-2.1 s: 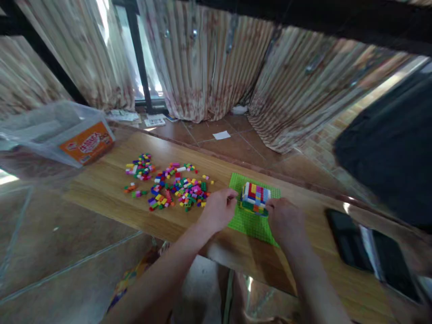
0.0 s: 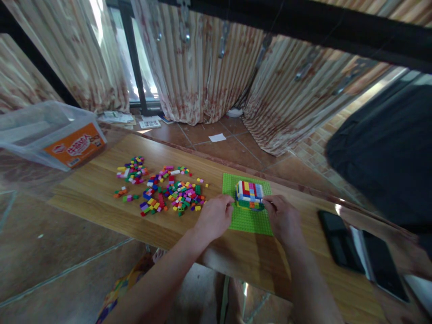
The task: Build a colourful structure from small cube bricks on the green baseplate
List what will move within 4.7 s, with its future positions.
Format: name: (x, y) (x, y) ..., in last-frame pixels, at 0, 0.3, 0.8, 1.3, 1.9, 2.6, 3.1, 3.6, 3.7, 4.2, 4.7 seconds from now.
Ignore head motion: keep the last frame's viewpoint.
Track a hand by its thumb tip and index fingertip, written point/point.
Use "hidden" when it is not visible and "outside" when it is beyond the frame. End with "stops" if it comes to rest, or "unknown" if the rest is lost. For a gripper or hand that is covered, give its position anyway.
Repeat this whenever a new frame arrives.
small white brick: (262, 201) (262, 200) (262, 198) (260, 197) (260, 197) (258, 205) (258, 210) (257, 207) stops
left hand: (229, 208)/(234, 208) (229, 208)/(234, 207) (229, 208)/(233, 209) (228, 211)/(233, 209) (242, 227)/(245, 221) (229, 229)/(236, 227) (226, 231)/(234, 229) stops
right hand: (265, 200)/(261, 201) (264, 200)/(259, 201) (263, 200)/(259, 198) (263, 198)/(259, 198) (263, 199)/(261, 197) (262, 207)/(259, 207) (259, 215)/(257, 212) (262, 209)/(257, 208) (262, 209)/(257, 208) (261, 208)/(257, 208) (270, 215)/(263, 205)

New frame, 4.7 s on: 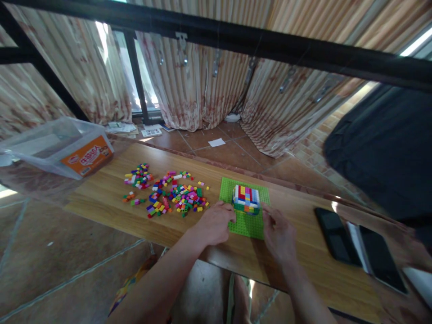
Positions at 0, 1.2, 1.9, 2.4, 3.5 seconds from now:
long white brick: (178, 176) hidden hidden (185, 177) (237, 204)
left hand: (226, 228)/(233, 228) (177, 180)/(181, 179) (175, 178)/(177, 178) (185, 178)/(185, 180) (235, 205)/(236, 203)
right hand: (267, 212)/(261, 204) (251, 207)/(254, 203) (258, 205)/(256, 201) (269, 201)/(266, 199) (241, 205)/(238, 206)

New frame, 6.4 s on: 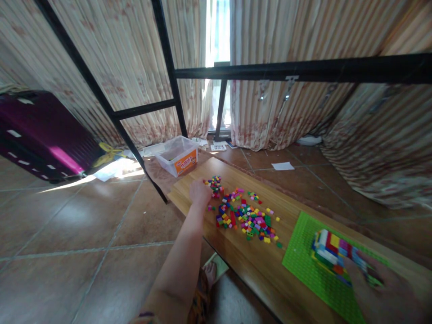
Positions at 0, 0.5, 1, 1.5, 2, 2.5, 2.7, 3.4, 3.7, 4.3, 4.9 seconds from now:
white rectangular brick: hidden hidden hidden (304, 242) (309, 246) (394, 285) (372, 276) (354, 268) (352, 267) (355, 268) (353, 265)
yellow brick: hidden hidden (223, 187) (303, 232) (297, 230) hidden hidden hidden hidden hidden hidden
left hand: (206, 186)/(206, 183) (216, 190)/(212, 185) (224, 191)/(224, 190) (310, 240)/(304, 239) (301, 236)/(300, 236) (248, 201)/(251, 200) (245, 201)/(247, 200) (324, 258)/(339, 256) (330, 263)/(348, 260) (327, 269)/(352, 265) (323, 270)/(350, 265)

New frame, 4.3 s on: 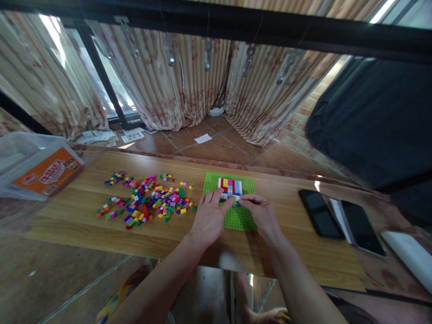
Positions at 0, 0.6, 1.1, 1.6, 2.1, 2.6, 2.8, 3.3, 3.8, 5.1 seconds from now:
small orange brick: hidden hidden hidden hidden hidden hidden hidden hidden (132, 190) (157, 191)
left hand: (223, 210)/(234, 198) (222, 212)/(234, 198) (192, 190)/(193, 172) (94, 178)/(91, 174) (53, 187)/(50, 184) (50, 189)/(46, 186) (43, 190)/(39, 189) (34, 193)/(31, 193) (43, 191)/(43, 188) (159, 192)/(160, 192)
right hand: (239, 200)/(241, 199) (237, 199)/(239, 198) (250, 190)/(251, 189) (187, 218)/(185, 217) (177, 205)/(174, 195) (179, 197)/(183, 196) (176, 199)/(182, 197) (163, 193)/(163, 194) (130, 188)/(132, 188) (158, 192)/(157, 191)

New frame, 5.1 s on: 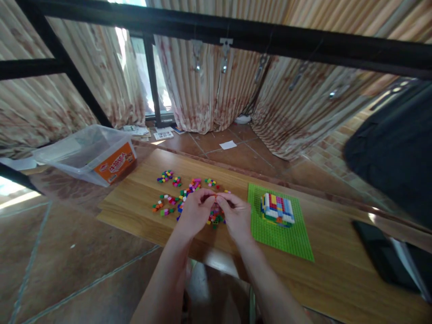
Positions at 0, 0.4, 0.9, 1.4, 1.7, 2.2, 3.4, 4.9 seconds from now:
small orange brick: (216, 196) (214, 196) (206, 190) (242, 204) (290, 213) (285, 217) hidden (291, 245)
left hand: (218, 198)/(220, 198) (216, 195)/(219, 196) (209, 188)/(211, 189) (242, 202)/(244, 201) (255, 215)/(258, 210) (267, 225)/(271, 210) (270, 226)/(278, 216) outside
right hand: (218, 197)/(214, 196) (219, 198)/(216, 196) (210, 207)/(207, 203) (239, 208)/(235, 202) (285, 214)/(283, 212) (282, 218)/(278, 215) (287, 219)/(281, 215) (286, 271)/(277, 249)

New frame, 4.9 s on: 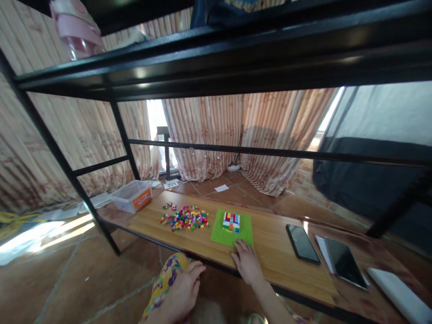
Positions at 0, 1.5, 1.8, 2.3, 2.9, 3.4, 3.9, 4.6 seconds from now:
long red brick: hidden hidden hidden (183, 224) (200, 224) (200, 231) (195, 230) (207, 222)
left hand: (196, 282)/(208, 273) (185, 323)/(189, 323) (206, 307)/(208, 313) (191, 287)/(196, 293) (196, 284)/(201, 291) (171, 237)/(171, 231) (177, 231)/(179, 224) (203, 217)/(207, 214)
right hand: (234, 254)/(232, 245) (239, 255)/(238, 257) (224, 245)/(225, 245) (182, 225)/(183, 225) (200, 225)/(199, 224) (199, 235)/(201, 232) (195, 235)/(195, 231) (209, 223)/(208, 222)

